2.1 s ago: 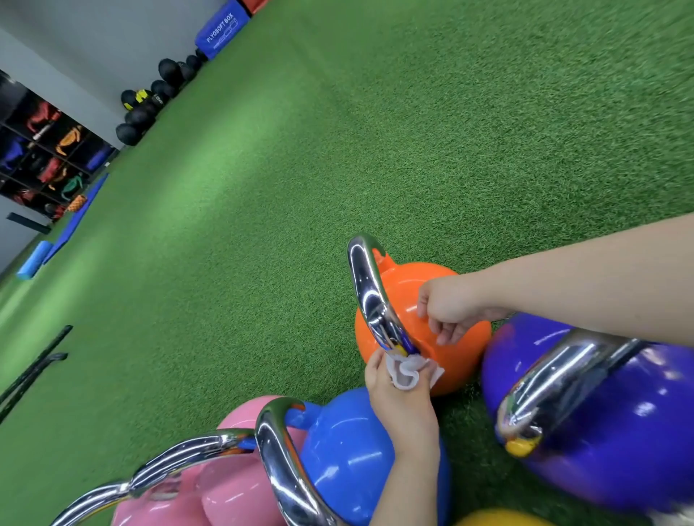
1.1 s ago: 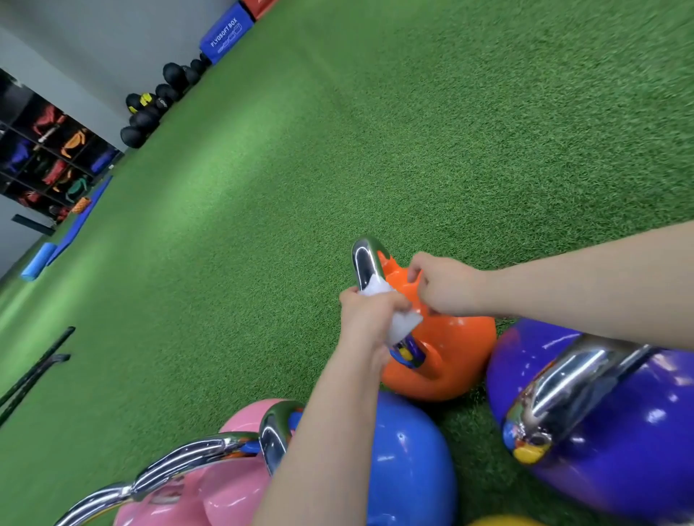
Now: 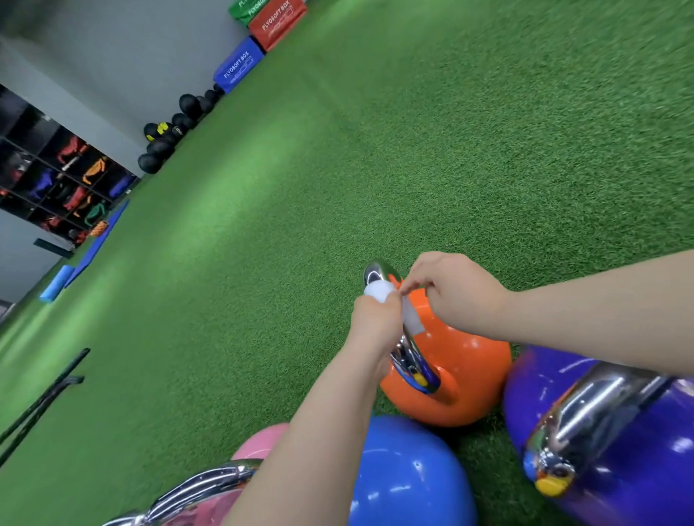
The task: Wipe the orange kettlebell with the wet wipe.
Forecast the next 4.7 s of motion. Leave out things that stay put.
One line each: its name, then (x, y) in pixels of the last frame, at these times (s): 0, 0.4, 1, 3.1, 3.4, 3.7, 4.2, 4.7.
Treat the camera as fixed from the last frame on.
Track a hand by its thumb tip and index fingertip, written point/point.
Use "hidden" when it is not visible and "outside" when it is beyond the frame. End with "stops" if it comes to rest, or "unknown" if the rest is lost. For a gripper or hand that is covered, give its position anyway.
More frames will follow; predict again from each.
white wet wipe: (395, 302) (392, 278) (395, 285) (402, 282) (399, 278) (402, 284) (394, 274) (376, 260)
left hand: (397, 291)/(395, 301) (393, 275)/(391, 281) (395, 281)/(397, 284) (399, 287)/(400, 291) (391, 288)/(393, 292) (391, 296)/(398, 296) (377, 259)/(393, 280) (365, 245)/(383, 267)
right hand: (432, 285)/(395, 292) (420, 291)/(397, 276) (392, 288)/(359, 234) (409, 294)/(422, 298) (409, 304)/(405, 310) (407, 291)/(408, 277) (407, 293)/(392, 296) (377, 285)/(368, 288)

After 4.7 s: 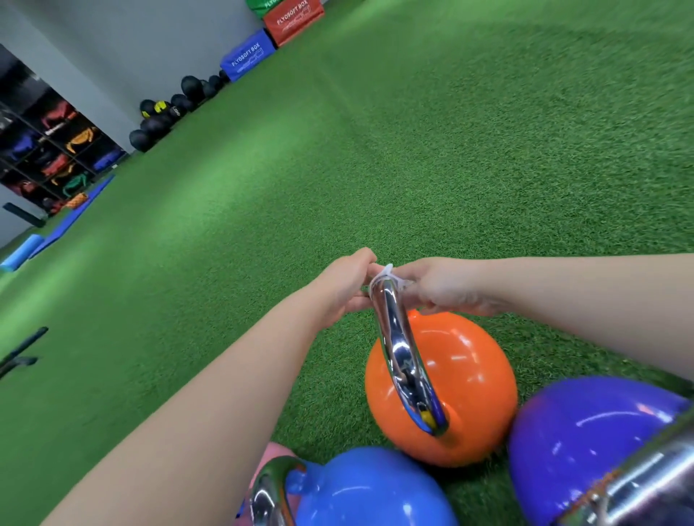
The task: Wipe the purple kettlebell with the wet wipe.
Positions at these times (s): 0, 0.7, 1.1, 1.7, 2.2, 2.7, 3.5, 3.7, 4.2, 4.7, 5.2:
white wet wipe: (388, 277) (421, 381) outside (539, 510) outside outside outside outside outside (547, 522) (534, 513)
left hand: (378, 258)/(395, 285) (399, 408)/(419, 389) outside outside outside outside outside outside/(594, 517) outside/(568, 493) outside/(567, 489) outside/(530, 451)
right hand: (388, 304)/(376, 305) (507, 394)/(441, 403) (562, 443)/(509, 444) outside (607, 524)/outside outside/(591, 505) outside/(606, 486) outside/(652, 500) outside/(662, 496) outside/(655, 491) outside/(659, 488)

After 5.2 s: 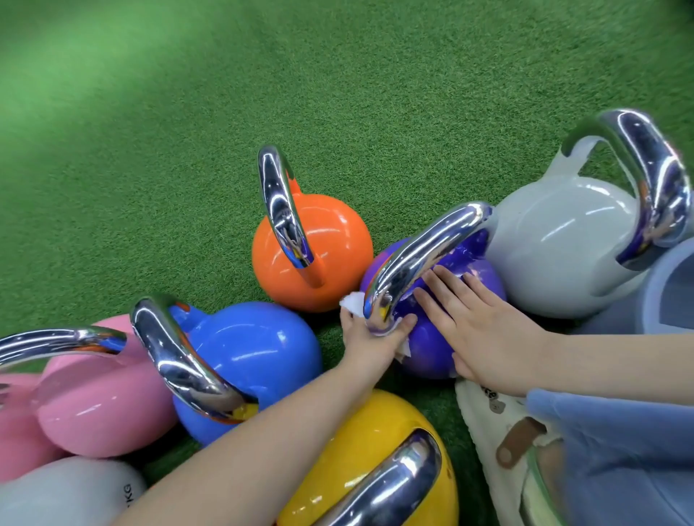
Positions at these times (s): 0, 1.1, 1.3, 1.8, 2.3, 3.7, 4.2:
white wet wipe: (367, 318) (386, 313) (395, 334) (409, 299) (424, 258) (436, 244) (431, 259)
left hand: (422, 312)/(371, 286) (435, 307)/(401, 257) (415, 314)/(392, 278) (427, 243)/(418, 187) (488, 190)/(455, 256) (387, 153)/(386, 196) (353, 182)/(360, 195)
right hand: (471, 364)/(437, 289) (468, 376)/(436, 288) (466, 374)/(436, 295) (451, 311)/(420, 293) (510, 185)/(494, 167) (409, 209)/(405, 219) (383, 245)/(420, 254)

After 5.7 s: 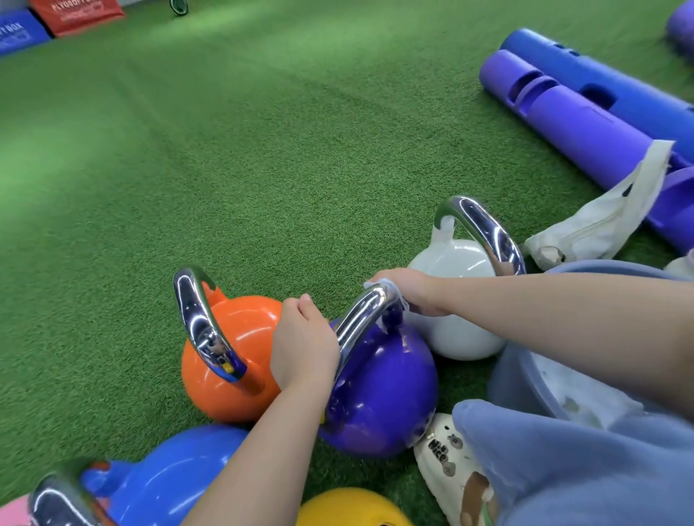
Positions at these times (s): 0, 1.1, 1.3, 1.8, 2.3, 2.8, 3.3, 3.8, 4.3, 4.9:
white wet wipe: (390, 291) (390, 316) (390, 314) (389, 316) (388, 321) (387, 314) (374, 287) (367, 294) (385, 287) (398, 304)
left hand: (297, 292)/(313, 309) (298, 289)/(313, 306) (296, 291)/(311, 306) (297, 290)/(311, 302) (297, 289)/(312, 306) (296, 290)/(310, 307) (296, 290)/(310, 305) (297, 289)/(310, 305) (381, 310)/(387, 278) (379, 307)/(384, 291)
right hand: (370, 296)/(376, 314) (384, 316)/(387, 326) (376, 316)/(380, 325) (378, 318)/(381, 317) (376, 318)/(379, 325) (382, 313)/(378, 306) (385, 308)/(366, 272) (387, 312)/(359, 282) (372, 318)/(385, 264) (431, 315)/(430, 314)

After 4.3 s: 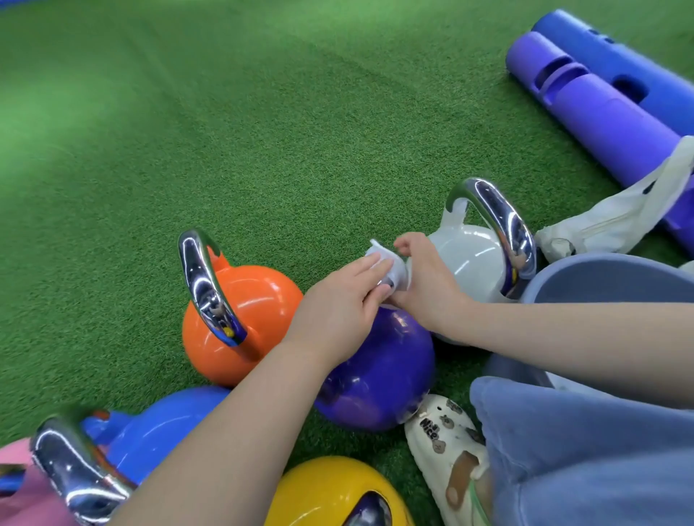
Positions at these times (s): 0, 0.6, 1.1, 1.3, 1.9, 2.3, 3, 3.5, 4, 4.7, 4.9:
white wet wipe: (390, 265) (403, 282) (387, 260) (390, 270) (350, 292) (375, 269) (370, 283) (312, 367) (306, 377) (328, 400) (340, 396)
left hand: (385, 286)/(393, 255) (383, 283)/(389, 268) (389, 281)/(398, 270) (387, 278)/(389, 248) (274, 252)/(290, 238) (272, 256)/(292, 245) (278, 382)/(306, 360) (284, 408)/(276, 354) (284, 409)/(276, 369) (335, 434)/(332, 391) (349, 432)/(336, 384)
right hand: (374, 295)/(392, 243) (434, 297)/(434, 295) (383, 258)/(367, 280) (381, 273)/(368, 278) (346, 278)/(334, 294) (374, 251)/(350, 269) (369, 250)/(340, 275) (304, 350)/(310, 361) (283, 378)/(307, 362) (332, 416)/(348, 385) (355, 392)/(352, 383)

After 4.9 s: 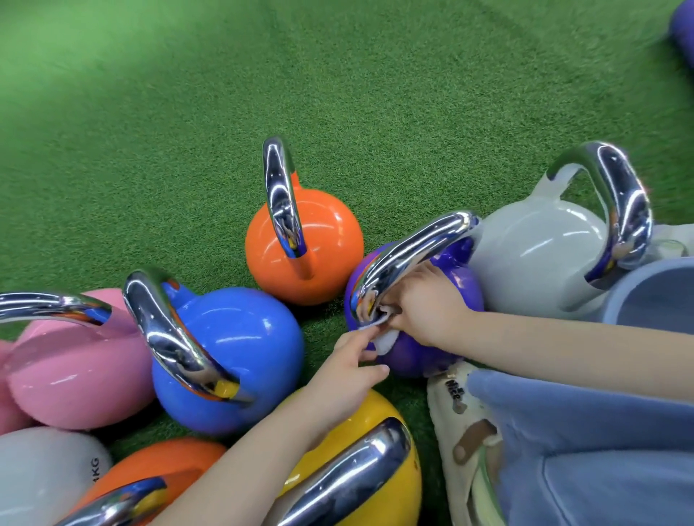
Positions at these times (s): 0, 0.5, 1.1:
right hand: (394, 333)/(395, 323) (354, 337)/(382, 306) (385, 337)/(388, 319)

